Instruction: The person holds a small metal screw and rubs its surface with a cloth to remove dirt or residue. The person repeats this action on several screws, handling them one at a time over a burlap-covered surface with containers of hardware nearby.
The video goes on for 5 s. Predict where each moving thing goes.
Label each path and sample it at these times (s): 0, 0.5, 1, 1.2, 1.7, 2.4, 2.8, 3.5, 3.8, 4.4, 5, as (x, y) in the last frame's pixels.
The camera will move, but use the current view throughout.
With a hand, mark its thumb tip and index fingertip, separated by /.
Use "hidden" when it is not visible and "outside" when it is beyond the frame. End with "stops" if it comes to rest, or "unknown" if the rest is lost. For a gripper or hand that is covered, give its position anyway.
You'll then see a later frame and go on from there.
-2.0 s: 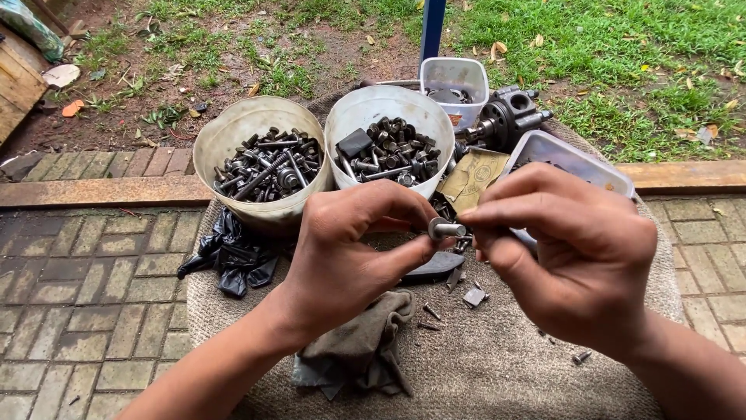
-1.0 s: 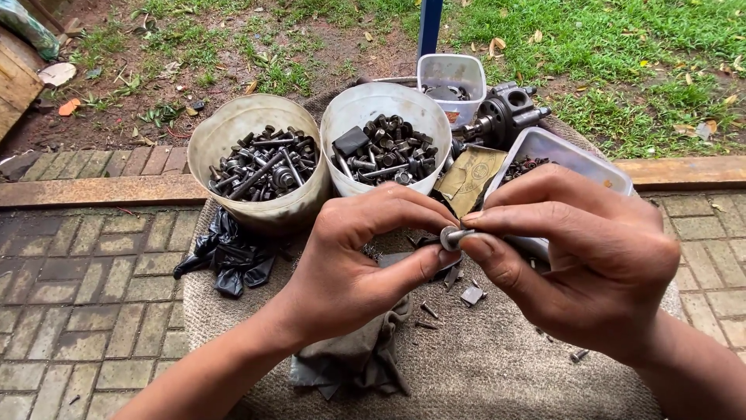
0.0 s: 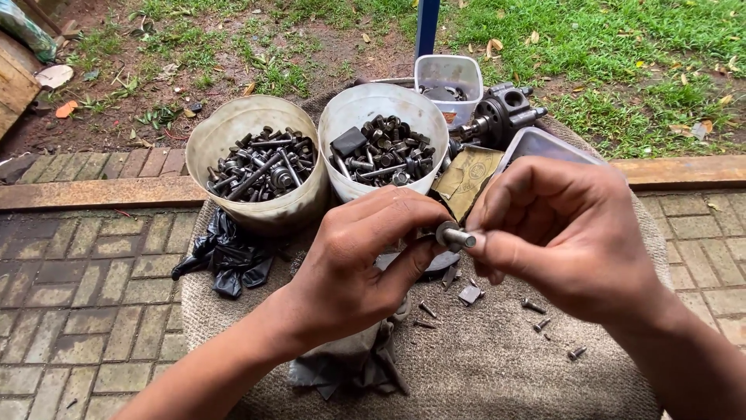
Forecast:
metal screw with washer: (453, 236) (460, 240) (460, 236) (460, 239) (462, 240) (463, 243) (466, 245) (453, 239) (441, 237) (438, 251) (439, 228)
small dark abrasive cloth piece: hidden hidden hidden hidden hidden hidden hidden (483, 213) (460, 226) (461, 251) (458, 228)
left hand: (440, 240)/(444, 223) (440, 240)/(447, 225) (443, 244)/(447, 227) (447, 245)/(447, 230) (447, 245)/(450, 234) (450, 248)/(453, 237) (452, 250)/(453, 237) (437, 247)/(441, 227) (435, 243)/(442, 226) (443, 260)/(449, 243) (443, 246)/(446, 228)
right hand: (464, 250)/(481, 230) (463, 252)/(506, 239) (469, 246)/(521, 242) (466, 246)/(524, 244) (465, 245)/(522, 241) (464, 249)/(527, 242) (467, 246)/(537, 241) (494, 211)/(517, 201) (475, 240)/(481, 224) (469, 281)/(466, 266) (465, 248)/(461, 222)

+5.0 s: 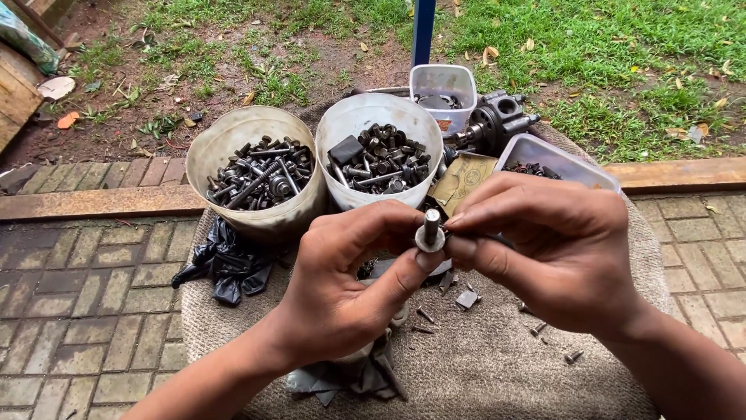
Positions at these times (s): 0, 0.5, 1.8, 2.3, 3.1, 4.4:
metal screw with washer: (430, 233) (427, 230) (425, 220) (434, 238) (447, 277) (447, 252)
small dark abrasive cloth piece: (449, 233) (447, 239) (445, 227) (471, 237) (537, 263) (453, 234)
left hand: (434, 252)/(437, 233) (433, 251)/(439, 234) (419, 232)/(422, 216) (417, 241)/(421, 221) (427, 261)/(430, 245) (431, 252)/(440, 234)
right hand: (456, 253)/(451, 228) (438, 260)/(445, 227) (452, 236)/(448, 216) (433, 253)/(441, 232) (546, 252)/(531, 245) (454, 242)/(477, 247)

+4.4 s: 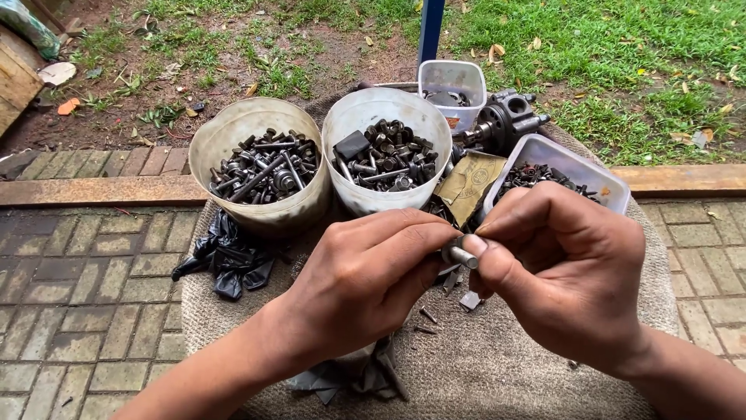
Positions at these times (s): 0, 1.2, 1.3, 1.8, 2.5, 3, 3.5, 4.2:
metal screw with washer: (459, 254) (462, 250) (463, 249) (465, 255) (468, 254) (468, 257) (439, 219) (436, 233)
left hand: (442, 254)/(453, 236) (450, 256)/(466, 238) (451, 257)/(468, 238) (450, 264)/(466, 244) (451, 262)/(468, 243) (454, 263)/(461, 245) (432, 233)/(437, 213) (436, 241)/(442, 218)
right hand: (466, 244)/(489, 249) (465, 251)/(503, 260) (467, 245)/(505, 255) (471, 258)/(507, 266) (470, 255)/(508, 260) (474, 262)/(506, 267) (457, 232)/(462, 219) (461, 262)/(470, 234)

